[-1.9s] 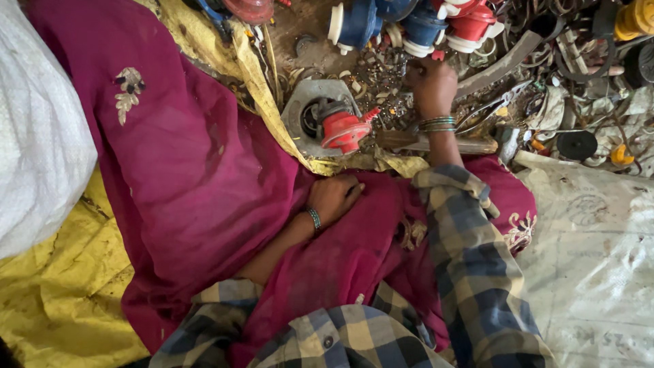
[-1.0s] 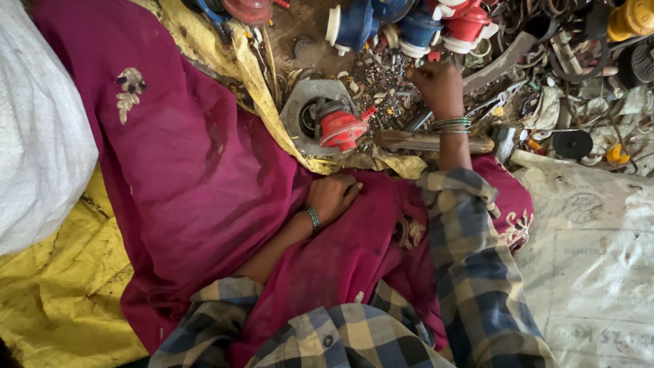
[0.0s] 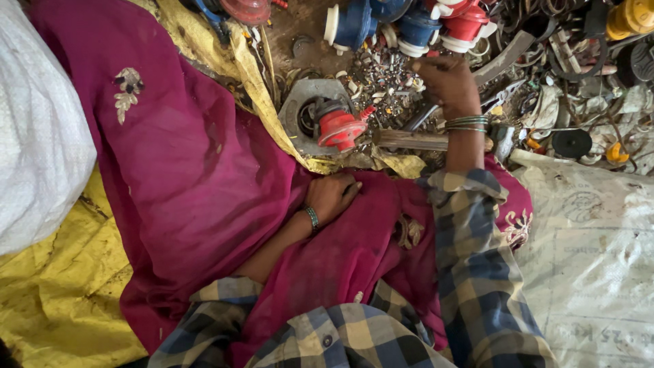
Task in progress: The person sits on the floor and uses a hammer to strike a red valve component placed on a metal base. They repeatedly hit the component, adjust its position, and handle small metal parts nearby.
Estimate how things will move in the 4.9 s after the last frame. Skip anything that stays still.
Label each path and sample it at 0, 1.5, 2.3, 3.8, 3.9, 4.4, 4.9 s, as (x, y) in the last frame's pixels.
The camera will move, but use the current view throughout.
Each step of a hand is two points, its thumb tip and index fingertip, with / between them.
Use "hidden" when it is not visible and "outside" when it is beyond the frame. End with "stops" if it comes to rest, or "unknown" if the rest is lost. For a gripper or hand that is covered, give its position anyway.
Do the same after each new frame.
right hand: (417, 68)/(417, 70) (402, 76)/(406, 73) (441, 49)/(434, 68) (403, 75)/(411, 65) (412, 71)/(413, 66) (408, 74)/(405, 67) (401, 78)/(409, 75)

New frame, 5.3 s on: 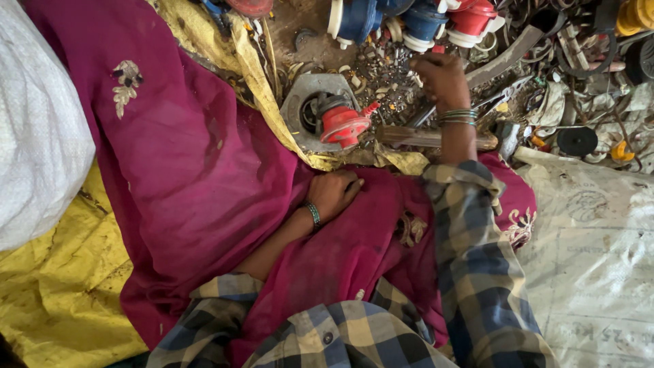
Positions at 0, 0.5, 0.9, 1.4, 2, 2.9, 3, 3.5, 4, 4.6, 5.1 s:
handful of small scrap bits: hidden (438, 75) (440, 74) (442, 73) (444, 72) (313, 179) (323, 167) hidden hidden hidden hidden
left hand: (361, 182)/(353, 184) (360, 183)/(350, 186) (360, 182)/(350, 185) (360, 183)/(352, 185) (363, 185)/(353, 186) (303, 148)/(326, 137) (297, 137)/(313, 144) outside (77, 151)/(41, 120) (194, 257)/(199, 226) (196, 256)/(201, 228)
right hand: (415, 65)/(416, 64) (442, 53)/(442, 59) (410, 59)/(407, 64) (381, 78)/(391, 75) (460, 36)/(445, 44) (322, 204)/(304, 159) (333, 220)/(324, 181) (496, 51)/(505, 13) (477, 21)/outside (426, 70)/(422, 64) (430, 73)/(430, 58)

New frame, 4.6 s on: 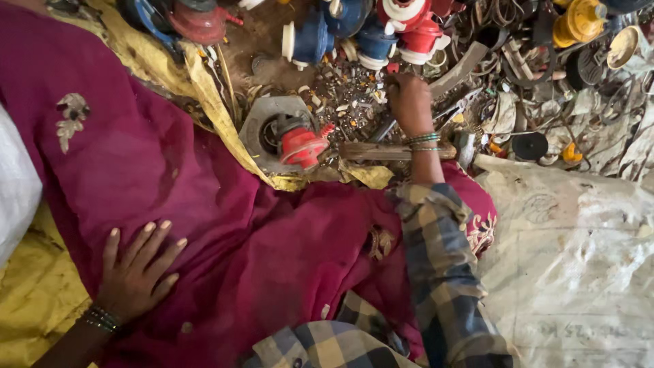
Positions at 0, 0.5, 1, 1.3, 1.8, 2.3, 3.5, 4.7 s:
right hand: (393, 86)/(389, 81) (397, 89)/(396, 75) (372, 88)/(370, 83) (361, 90)/(361, 84) (397, 70)/(391, 74) (369, 89)/(378, 82) (391, 72)/(393, 70) (380, 90)/(370, 80)

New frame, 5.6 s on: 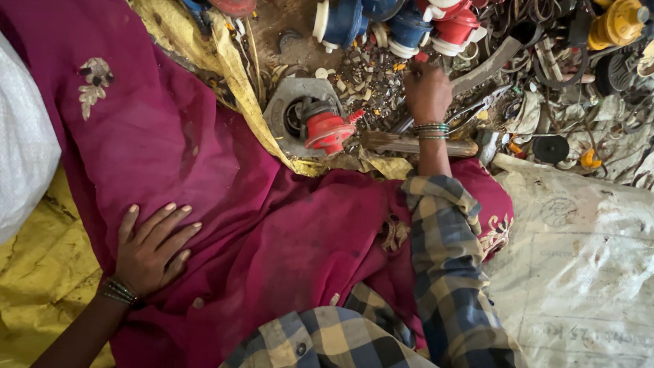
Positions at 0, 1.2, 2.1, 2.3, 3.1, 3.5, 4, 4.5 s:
right hand: (409, 75)/(409, 65) (371, 60)/(371, 52) (411, 46)/(406, 45) (399, 55)/(393, 50) (418, 41)/(410, 47) (374, 60)/(376, 33) (373, 73)/(383, 61) (373, 58)/(380, 49)

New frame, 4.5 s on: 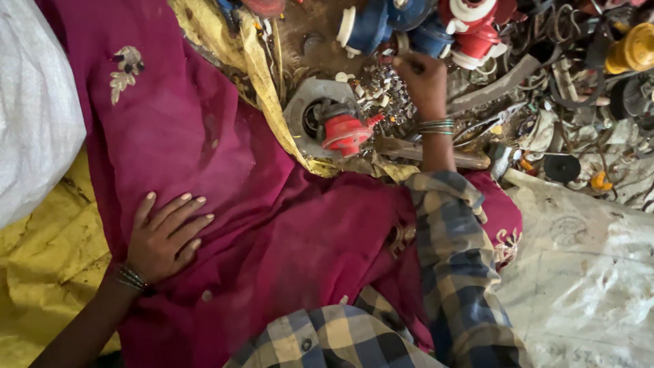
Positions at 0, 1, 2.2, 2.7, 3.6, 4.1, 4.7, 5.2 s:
handful of small dark metal parts: (417, 67) hidden hidden hidden hidden hidden hidden (431, 60)
right hand: (394, 60)/(401, 52) (409, 50)/(402, 56) (406, 50)/(405, 56) (399, 59)/(404, 52) (397, 63)/(394, 51) (388, 61)/(394, 51) (388, 66)/(393, 55) (438, 48)/(431, 46)

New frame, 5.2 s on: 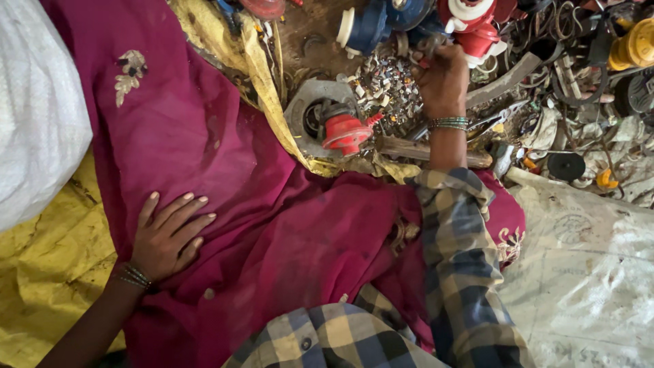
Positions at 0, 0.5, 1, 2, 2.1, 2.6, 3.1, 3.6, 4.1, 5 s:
handful of small dark metal parts: (434, 59) hidden hidden hidden hidden hidden hidden (441, 71) hidden hidden
right hand: (441, 47)/(434, 45) (391, 64)/(393, 52) (408, 62)/(406, 57) (409, 59)/(414, 61) (411, 57)/(414, 55) (416, 56)/(416, 59) (405, 67)/(408, 56) (452, 52)/(442, 59) (407, 78)/(405, 56) (413, 67)/(414, 66)

